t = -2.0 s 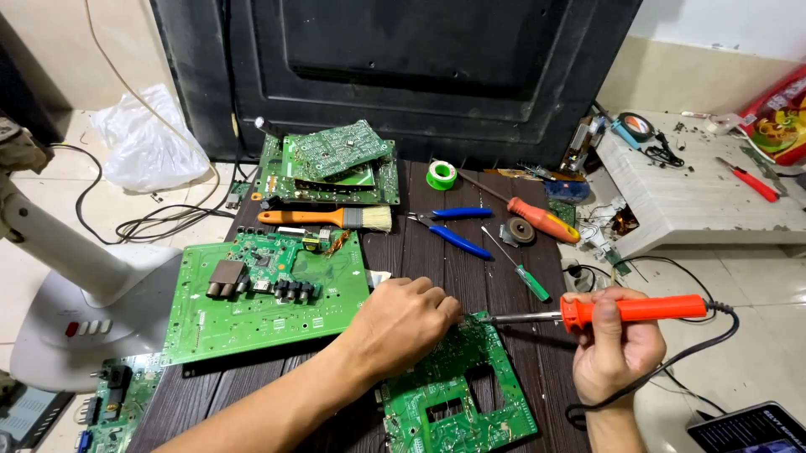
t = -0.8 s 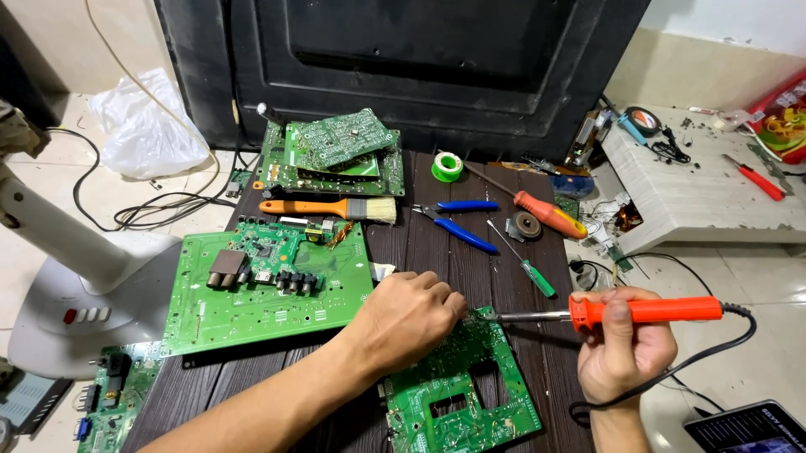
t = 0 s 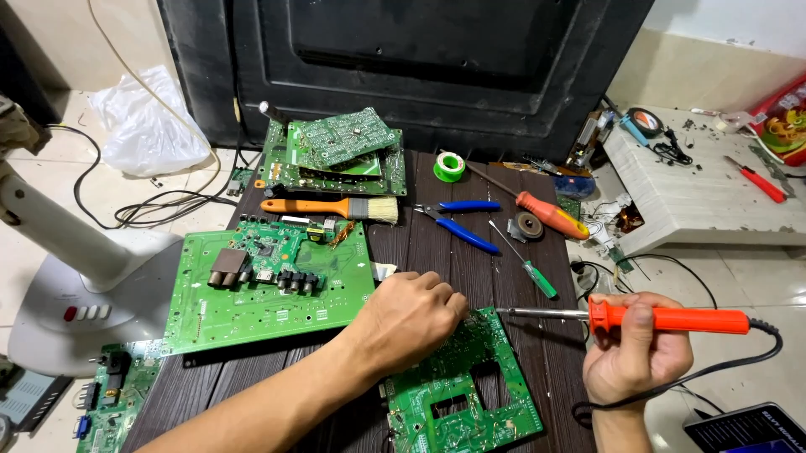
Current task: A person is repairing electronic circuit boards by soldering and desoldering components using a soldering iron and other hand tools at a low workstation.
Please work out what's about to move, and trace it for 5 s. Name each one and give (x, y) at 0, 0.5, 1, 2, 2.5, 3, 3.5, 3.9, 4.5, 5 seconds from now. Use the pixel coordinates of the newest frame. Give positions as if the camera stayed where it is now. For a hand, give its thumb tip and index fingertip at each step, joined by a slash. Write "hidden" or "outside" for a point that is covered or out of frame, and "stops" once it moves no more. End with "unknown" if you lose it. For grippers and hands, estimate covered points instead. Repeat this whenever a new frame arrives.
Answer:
orange soldering iron: (627, 317) (624, 317) (624, 316) (627, 312) (612, 320) (604, 320) (600, 321) stops
left hand: (450, 303)/(439, 314) (451, 306)/(441, 314) (459, 309)/(448, 312) (468, 323)/(453, 317) (457, 350)/(467, 315) (452, 351)/(466, 324) (452, 356)/(460, 332) (452, 356)/(463, 326) stops
right hand: (640, 305)/(630, 306) (640, 303)/(625, 306) (638, 306)/(624, 303) (639, 302)/(625, 296) (621, 313)/(611, 304) (616, 318)/(605, 307) (611, 317)/(601, 309) stops

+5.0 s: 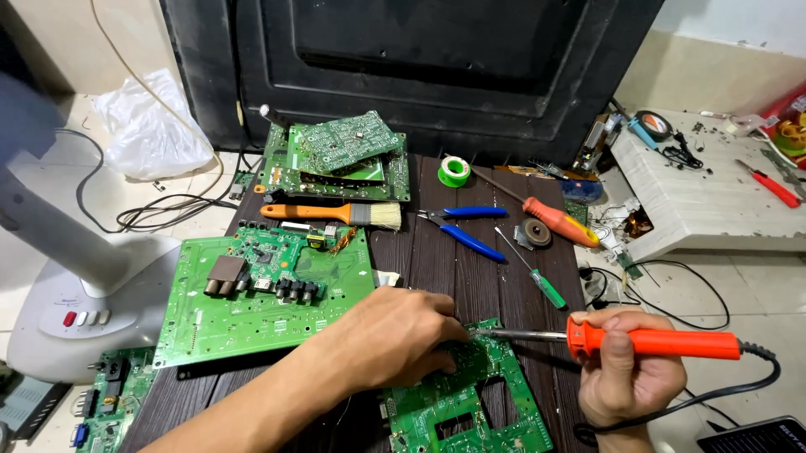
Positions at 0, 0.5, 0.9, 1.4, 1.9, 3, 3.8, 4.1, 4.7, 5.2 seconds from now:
left hand: (454, 369)/(461, 338) (452, 369)/(462, 339) (452, 367)/(463, 340) (453, 368)/(465, 340) (455, 367)/(458, 342) (460, 365)/(440, 348) (457, 358)/(434, 349) (457, 363)/(439, 346) stops

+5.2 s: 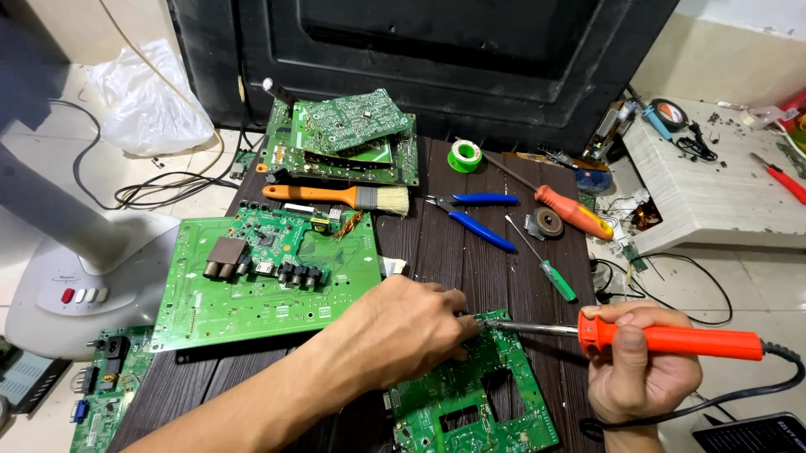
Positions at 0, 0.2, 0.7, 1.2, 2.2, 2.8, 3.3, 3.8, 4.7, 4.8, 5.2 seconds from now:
orange soldering iron: (620, 335) (620, 335) (627, 336) (625, 337) (648, 340) (650, 337) (653, 338) (646, 337) stops
left hand: (469, 356)/(449, 333) (460, 319)/(447, 330) (467, 330)/(451, 326) (469, 331)/(452, 326) (473, 330)/(465, 322) (459, 321)/(473, 326) (456, 328)/(453, 330) (413, 339)/(438, 321) (406, 376)/(429, 336) (404, 378)/(428, 335) (404, 379)/(415, 336)
right hand: (630, 324)/(624, 324) (629, 324)/(623, 324) (638, 327)/(632, 324) (639, 327)/(631, 324) (658, 333)/(656, 329) (638, 331)/(659, 333) (648, 325)/(667, 333) (643, 330)/(658, 334) stops

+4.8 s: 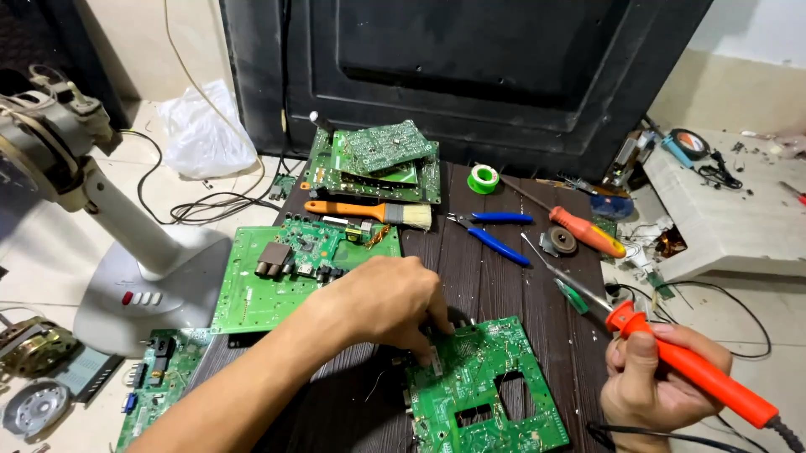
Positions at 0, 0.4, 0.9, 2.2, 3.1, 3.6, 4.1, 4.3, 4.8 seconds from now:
orange soldering iron: (647, 337) (648, 336) (652, 336) (660, 337) (659, 339) (654, 328) (590, 370) (582, 383) (591, 393)
left hand: (427, 363)/(448, 329) (426, 365)/(437, 329) (425, 362)/(436, 327) (440, 371)/(437, 339) (419, 372)/(423, 357) (417, 380)/(410, 376) (437, 410)/(425, 409) (433, 410)/(425, 414) (418, 402)/(407, 400)
right hand: (645, 326)/(664, 335) (645, 326)/(663, 333) (650, 326)/(669, 335) (654, 323)/(667, 329) (657, 331)/(670, 335) (657, 321)/(673, 321) (602, 390)/(611, 374) (592, 431)/(591, 396) (619, 425)/(609, 392)

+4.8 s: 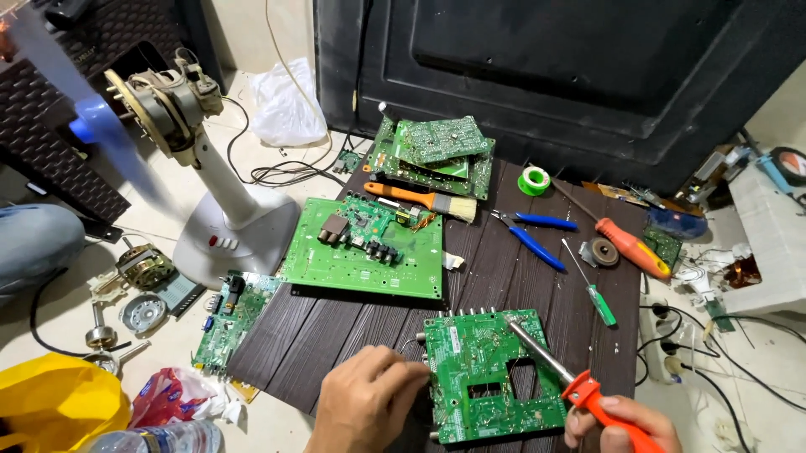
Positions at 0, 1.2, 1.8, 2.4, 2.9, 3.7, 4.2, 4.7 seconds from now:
orange soldering iron: (592, 400) (630, 405) (629, 403) (622, 398) (617, 394) (619, 393) (627, 392) outside
left hand: (430, 373)/(421, 369) (463, 341)/(466, 320) (463, 335)/(464, 337) (442, 328)/(452, 323) (422, 322)/(440, 316) (423, 313)/(436, 307) (439, 291)/(428, 299) (432, 326)/(413, 269)
right hand: (612, 433)/(610, 402) (657, 432)/(642, 410) (655, 423)/(639, 403) (649, 424)/(636, 401) (638, 410)/(631, 399) (643, 413)/(637, 399) (653, 414)/(645, 396) outside

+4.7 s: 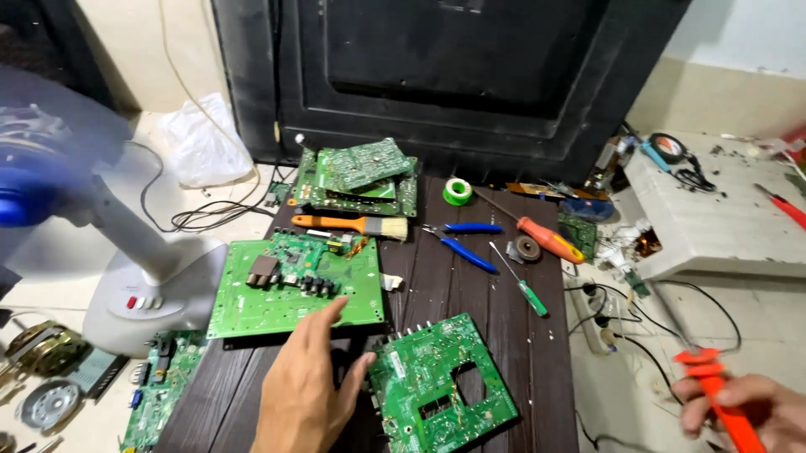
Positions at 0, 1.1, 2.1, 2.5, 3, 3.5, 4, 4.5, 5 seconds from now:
green circuit board with two cutouts: (441, 385) (434, 402) (423, 380) (418, 389) (421, 409) (424, 416) stops
left hand: (372, 356)/(344, 301) (397, 412)/(373, 359) (408, 355)/(403, 306) (440, 347)/(473, 322) (462, 373)/(470, 330) (488, 442)/(461, 337) stops
right hand: (790, 435)/(718, 400) (550, 397)/(556, 394) (495, 307)/(411, 325) (510, 337)/(489, 312) (483, 387)/(484, 380) (481, 388)/(488, 390) (486, 384)/(493, 389) (478, 382)/(487, 387) (476, 382)/(485, 388)

